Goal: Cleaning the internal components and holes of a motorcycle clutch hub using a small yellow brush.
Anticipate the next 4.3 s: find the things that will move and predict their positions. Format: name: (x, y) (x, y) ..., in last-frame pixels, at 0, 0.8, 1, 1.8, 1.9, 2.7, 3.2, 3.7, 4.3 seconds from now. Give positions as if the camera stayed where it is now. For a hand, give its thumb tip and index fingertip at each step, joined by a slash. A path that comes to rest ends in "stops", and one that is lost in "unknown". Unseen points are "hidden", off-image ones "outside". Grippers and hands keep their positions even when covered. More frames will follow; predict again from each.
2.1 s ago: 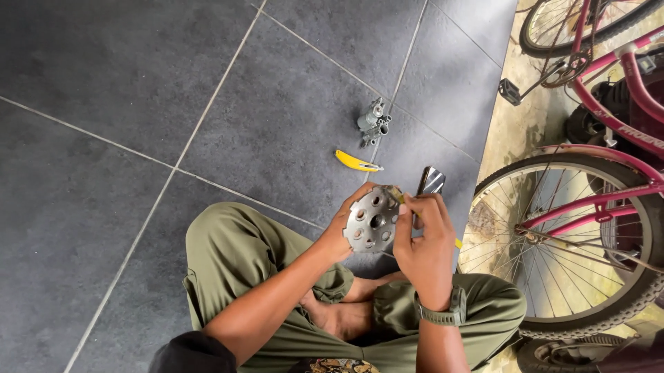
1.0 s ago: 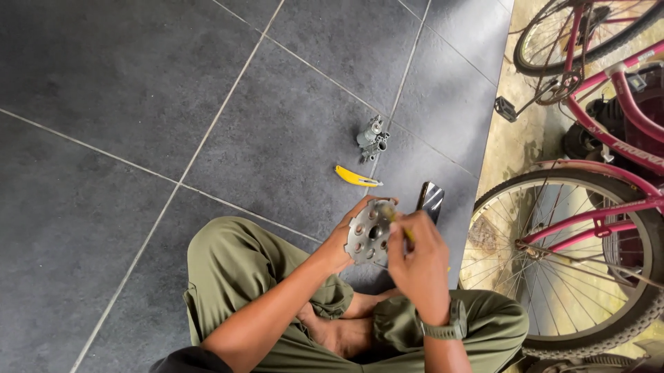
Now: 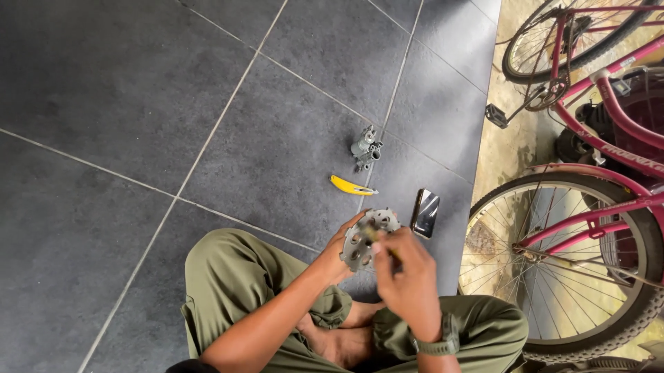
small yellow-handled brush: (392, 251) (400, 258) (413, 249) (422, 246) (417, 252) (408, 248) (413, 238) (390, 238) (407, 230)
left hand: (370, 236)/(379, 211) (376, 244)/(392, 217) (376, 241)/(392, 219) (379, 243)/(391, 229) (377, 245)/(390, 224) (381, 252)/(396, 219) (376, 245)/(387, 213) (370, 234)/(373, 223) (365, 240)/(375, 215)
right hand: (376, 245)/(378, 250) (379, 251)/(389, 247) (393, 242)/(402, 238) (402, 235)/(409, 238) (397, 240)/(403, 249) (388, 242)/(393, 246) (398, 232)/(402, 232) (376, 228)/(375, 237) (394, 217)/(390, 227)

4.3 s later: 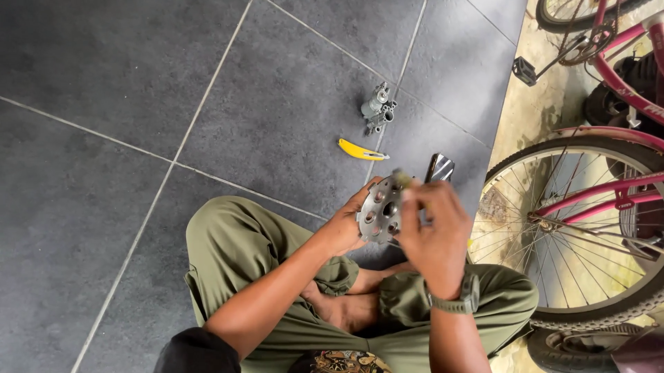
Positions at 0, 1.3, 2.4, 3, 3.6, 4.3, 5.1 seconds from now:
round perforated metal clutch hub: (385, 209) (383, 213) (444, 177) (444, 162) (445, 190) (443, 200) (438, 201)
small yellow-handled brush: (423, 205) (423, 215) (631, 187) (551, 182) (568, 178) (533, 174) (520, 182)
left hand: (376, 214)/(388, 186) (384, 210)/(399, 184) (435, 153)/(487, 121) (424, 166)/(430, 140) (389, 157)/(475, 162) (427, 185)/(460, 161) (425, 170)/(463, 162)
right hand: (409, 190)/(405, 201) (404, 202)/(409, 214) (575, 170)/(580, 168) (507, 180)/(510, 170) (503, 180)/(509, 184) (505, 194)/(473, 196) (472, 218)/(464, 206)

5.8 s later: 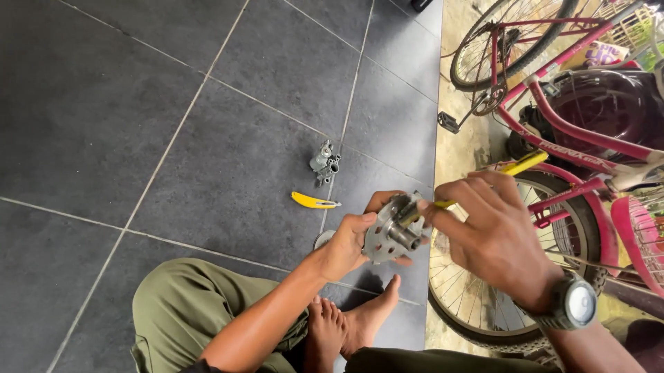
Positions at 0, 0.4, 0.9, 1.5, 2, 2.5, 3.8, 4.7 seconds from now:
round perforated metal clutch hub: (394, 229) (392, 234) (395, 246) (405, 245) (405, 249) (402, 246) (406, 239) (410, 236)
small yellow-handled brush: (469, 190) (466, 207) (477, 204) (482, 213) (488, 216) (482, 211) (470, 223) (467, 222)
left hand: (370, 218)/(407, 194) (374, 216)/(412, 205) (378, 224)/(415, 213) (391, 217)/(430, 211) (395, 230)/(437, 215) (390, 225)/(433, 218) (391, 225)/(427, 210) (397, 223)/(433, 213)
right hand: (450, 208)/(430, 207) (443, 233)/(421, 233) (454, 226)/(437, 223) (443, 236)/(436, 238) (438, 239)/(445, 239) (435, 234)/(442, 233) (425, 240)/(439, 245) (423, 247)/(436, 252)

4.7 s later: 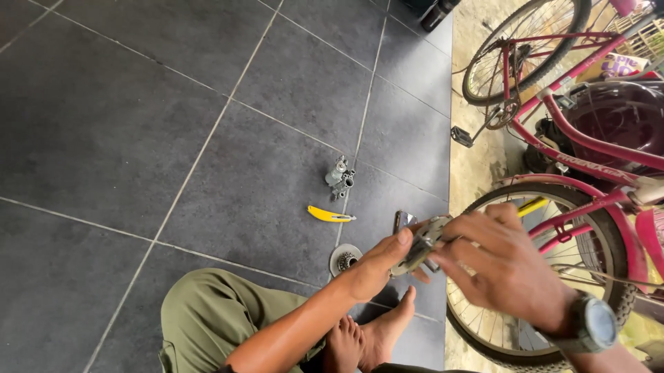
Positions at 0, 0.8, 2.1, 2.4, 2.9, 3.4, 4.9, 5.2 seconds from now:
round perforated metal clutch hub: (419, 247) (421, 254) (413, 262) (412, 258) (414, 259) (412, 258) (416, 261) (420, 263)
left hand: (405, 233)/(442, 223) (407, 234)/(441, 242) (388, 221)/(444, 234) (398, 227)/(434, 243) (396, 229)/(440, 240) (399, 231)/(438, 236) (376, 237)/(430, 252) (389, 244)/(432, 235)
right hand: (432, 257)/(445, 262) (430, 270)/(446, 275) (429, 238)/(453, 256) (420, 249)/(442, 262) (426, 240)/(451, 253) (425, 233)/(452, 246) (423, 252)/(443, 258) (444, 236)/(464, 242)

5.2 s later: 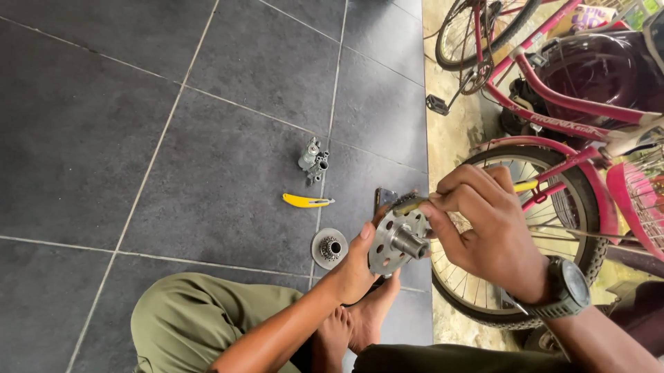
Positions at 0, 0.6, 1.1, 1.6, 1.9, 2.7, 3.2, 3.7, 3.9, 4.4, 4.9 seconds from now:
round perforated metal clutch hub: (400, 237) (400, 229) (401, 236) (402, 231) (402, 230) (393, 229) (383, 216) (377, 214) (377, 217) (374, 209) (365, 206)
small yellow-handled brush: (464, 197) (465, 191) (468, 196) (475, 195) (474, 198) (443, 196) (440, 197) (438, 200) (439, 198) (451, 211) (438, 203)
left hand: (367, 222)/(411, 206) (364, 230)/(403, 197) (353, 224)/(405, 196) (359, 218)/(404, 192) (358, 220)/(401, 196) (398, 239)/(390, 199) (395, 243)/(381, 196) (389, 238)/(373, 192) (393, 244)/(380, 193) (386, 226)/(373, 180) (373, 225)/(362, 179)

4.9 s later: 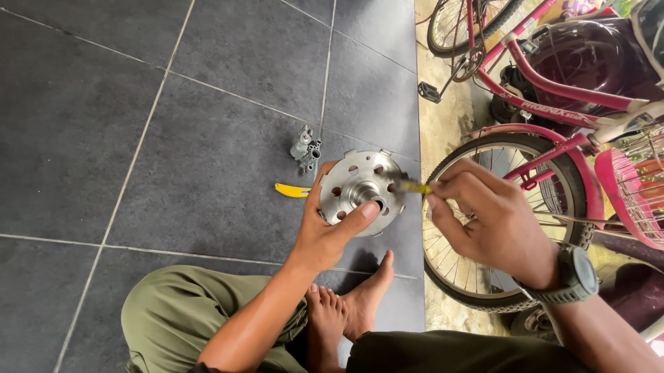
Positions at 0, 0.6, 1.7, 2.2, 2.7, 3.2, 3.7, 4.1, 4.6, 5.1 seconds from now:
small yellow-handled brush: (438, 192) (460, 202) (438, 172) (440, 181) (449, 181) (456, 175) (450, 181) (440, 179) (423, 198) (427, 207)
left hand: (370, 213)/(360, 166) (368, 206)/(358, 163) (370, 203)/(361, 167) (357, 194)/(364, 148) (313, 169)/(364, 141) (322, 177)/(362, 140) (327, 178)/(362, 139) (323, 179)/(354, 134) (316, 182)/(344, 133) (310, 179)/(342, 131)
right hand: (428, 201)/(442, 200) (431, 198)/(438, 211) (435, 196)/(400, 206) (431, 203)/(400, 205) (429, 202)/(405, 199) (428, 191)/(412, 191) (429, 189)/(407, 196) (433, 192)/(400, 197) (414, 214)/(382, 216) (397, 222)/(388, 221)

